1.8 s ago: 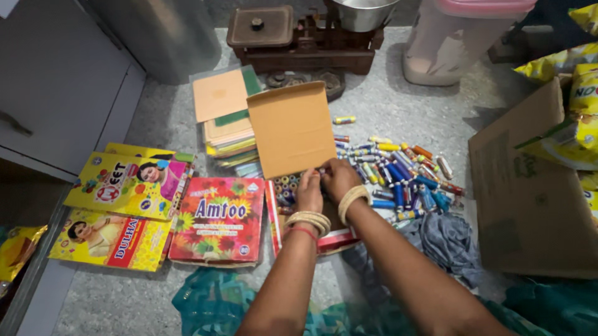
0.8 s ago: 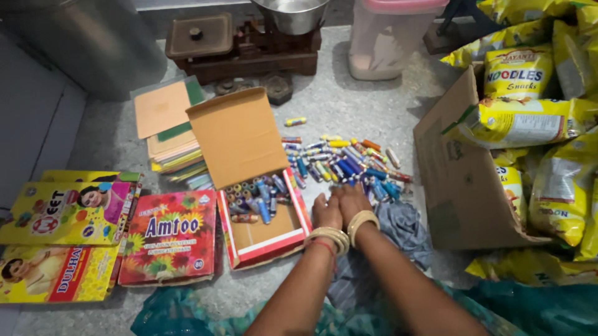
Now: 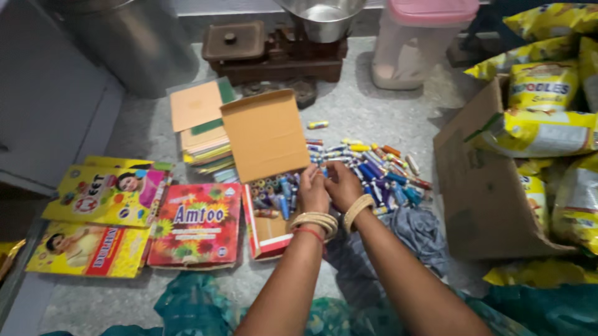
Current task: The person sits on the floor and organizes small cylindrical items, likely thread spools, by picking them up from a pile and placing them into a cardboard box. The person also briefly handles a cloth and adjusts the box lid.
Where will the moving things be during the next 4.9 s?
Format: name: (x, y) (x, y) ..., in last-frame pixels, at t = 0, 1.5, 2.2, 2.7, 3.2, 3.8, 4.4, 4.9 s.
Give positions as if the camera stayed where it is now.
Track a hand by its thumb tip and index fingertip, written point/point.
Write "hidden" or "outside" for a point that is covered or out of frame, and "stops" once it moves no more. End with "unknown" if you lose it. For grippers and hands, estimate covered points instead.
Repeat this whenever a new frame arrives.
purple thread spool: hidden hidden (344, 179) (289, 169) (271, 203) hidden hidden (275, 216)
left hand: (319, 176)/(315, 167) (348, 196)/(337, 198) (345, 185)/(338, 178) (279, 177)/(285, 171) (260, 201)/(265, 196) (266, 205)/(272, 204) (294, 200)/(299, 198) (335, 225)/(328, 215)
right hand: (323, 180)/(325, 167) (343, 199)/(344, 196) (345, 184)/(346, 181) (291, 176)/(292, 169) (273, 210)/(275, 199) (281, 210)/(282, 202) (317, 230)/(317, 221) (329, 210)/(328, 206)

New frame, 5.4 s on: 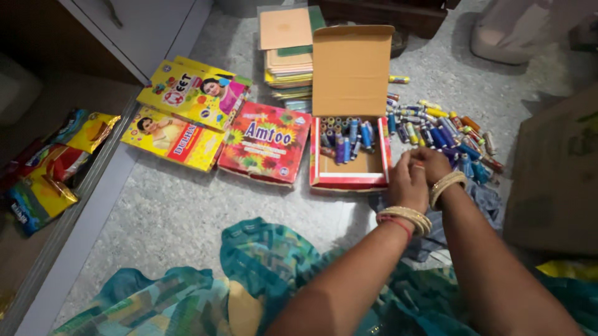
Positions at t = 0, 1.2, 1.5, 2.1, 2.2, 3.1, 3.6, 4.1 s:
reddish-brown thread spool: hidden hidden hidden (416, 125) (407, 123) (354, 146) (330, 157) (330, 157)
left hand: (419, 165)/(409, 153) (425, 150)/(424, 147) (418, 153)/(418, 155) (409, 128)/(414, 124) (398, 123)/(403, 119) (341, 135)/(326, 133) (427, 138)/(423, 132) (419, 158)/(413, 156)
right hand: (408, 159)/(409, 156) (430, 145)/(433, 140) (417, 156)/(421, 155) (418, 131)/(421, 122) (406, 129)/(410, 119) (340, 138)/(340, 139) (417, 138)/(418, 135) (435, 159)/(439, 151)

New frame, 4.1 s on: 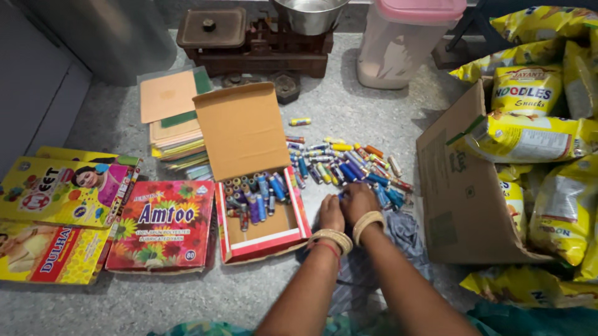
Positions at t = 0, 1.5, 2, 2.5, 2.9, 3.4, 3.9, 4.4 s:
dark blue thread spool: (342, 195) (274, 188) (276, 195) (277, 202) (277, 202) (277, 202) (277, 202) hidden
blue thread spool with white ends: hidden hidden hidden hidden (368, 200) (353, 199) (336, 187) (267, 184)
light blue thread spool: hidden hidden hidden hidden hidden (366, 198) (349, 185) (280, 189)
left hand: (335, 197)/(331, 194) (268, 190)/(268, 186) (283, 182)/(284, 174) (369, 196)/(363, 192) (360, 200)/(359, 197) (357, 199)/(351, 194) (344, 185)/(336, 182) (273, 196)/(265, 191)
right hand: (345, 198)/(347, 189) (273, 194)/(275, 181) (284, 190)/(282, 178) (388, 191)/(391, 183) (379, 202)/(386, 197) (363, 205)/(374, 200) (348, 192)/(355, 185) (279, 202)/(287, 186)

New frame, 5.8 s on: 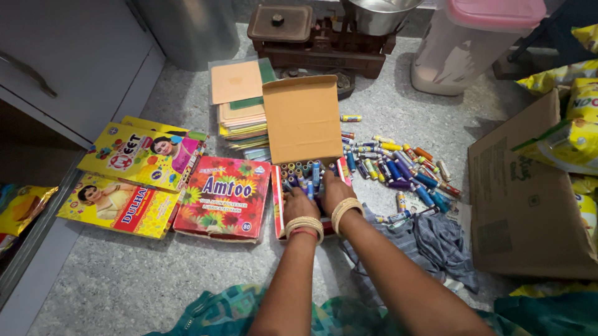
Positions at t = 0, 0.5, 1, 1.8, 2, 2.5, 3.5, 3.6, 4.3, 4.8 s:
light blue thread spool: (316, 174) (328, 175) hidden hidden hidden hidden hidden hidden hidden hidden
dark violet thread spool: (400, 185) (400, 185) (404, 185) (407, 182) (389, 175) hidden hidden hidden hidden hidden
pale thread spool with white ends: (401, 202) (401, 202) (401, 202) (401, 202) (401, 202) (401, 202) hidden hidden (401, 198) (373, 178)
left hand: (311, 200)/(297, 194) (332, 184)/(319, 178) (397, 195)/(391, 180) (396, 190)/(396, 182) (381, 181)/(380, 169) (324, 186)/(327, 186) (355, 175)/(358, 172) (374, 180)/(377, 177) (389, 214)/(394, 197) (368, 182)/(369, 167)
right hand: (325, 191)/(328, 180) (337, 178)/(343, 169) (409, 190)/(414, 178) (403, 187)/(414, 182) (392, 174)/(400, 167) (333, 190)/(338, 182) (371, 175)/(374, 169) (386, 180)/(389, 175) (399, 203)/(407, 200) (372, 180)/(376, 171)

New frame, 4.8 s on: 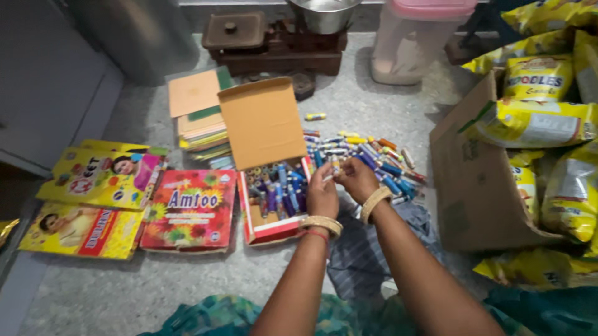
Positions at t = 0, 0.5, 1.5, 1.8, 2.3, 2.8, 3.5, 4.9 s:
pale thread spool with white ends: (332, 175) (266, 193) hidden hidden hidden hidden hidden hidden
grey thread spool: hidden hidden hidden hidden (357, 200) (350, 186) hidden hidden
left hand: (330, 179)/(330, 164) (260, 192)/(261, 188) (309, 180)/(309, 167) (356, 197)/(354, 183) (353, 205)/(355, 193) (346, 190)/(348, 176) (262, 183)/(264, 182) (358, 202)/(350, 195)
right hand: (334, 176)/(339, 167) (270, 201)/(271, 184) (315, 182)/(313, 173) (368, 191)/(372, 186) (358, 205)/(366, 197) (352, 181)/(357, 173) (266, 194)/(267, 188) (360, 203)/(364, 202)

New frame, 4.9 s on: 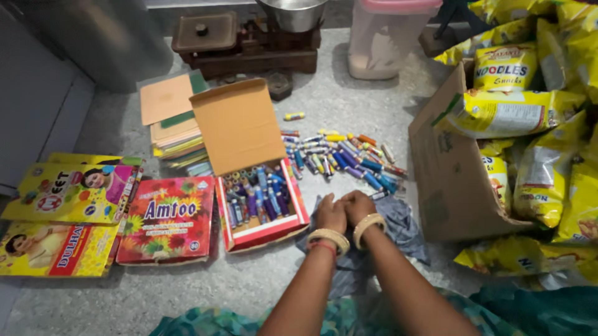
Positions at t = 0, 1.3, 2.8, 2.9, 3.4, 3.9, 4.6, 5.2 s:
green thread spool: hidden hidden hidden hidden (346, 189) (295, 161) hidden hidden
left hand: (338, 200)/(331, 193) (259, 183)/(264, 179) (352, 195)/(345, 193) (351, 198)/(343, 196) (340, 186)/(337, 183) (286, 166)/(289, 161) (260, 188)/(263, 194) (312, 169)/(315, 166)
right hand: (341, 201)/(346, 199) (260, 180)/(260, 173) (353, 196)/(354, 195) (353, 199)/(353, 198) (345, 193)/(347, 189) (298, 171)/(299, 164) (273, 203)/(271, 198) (318, 175)/(321, 169)

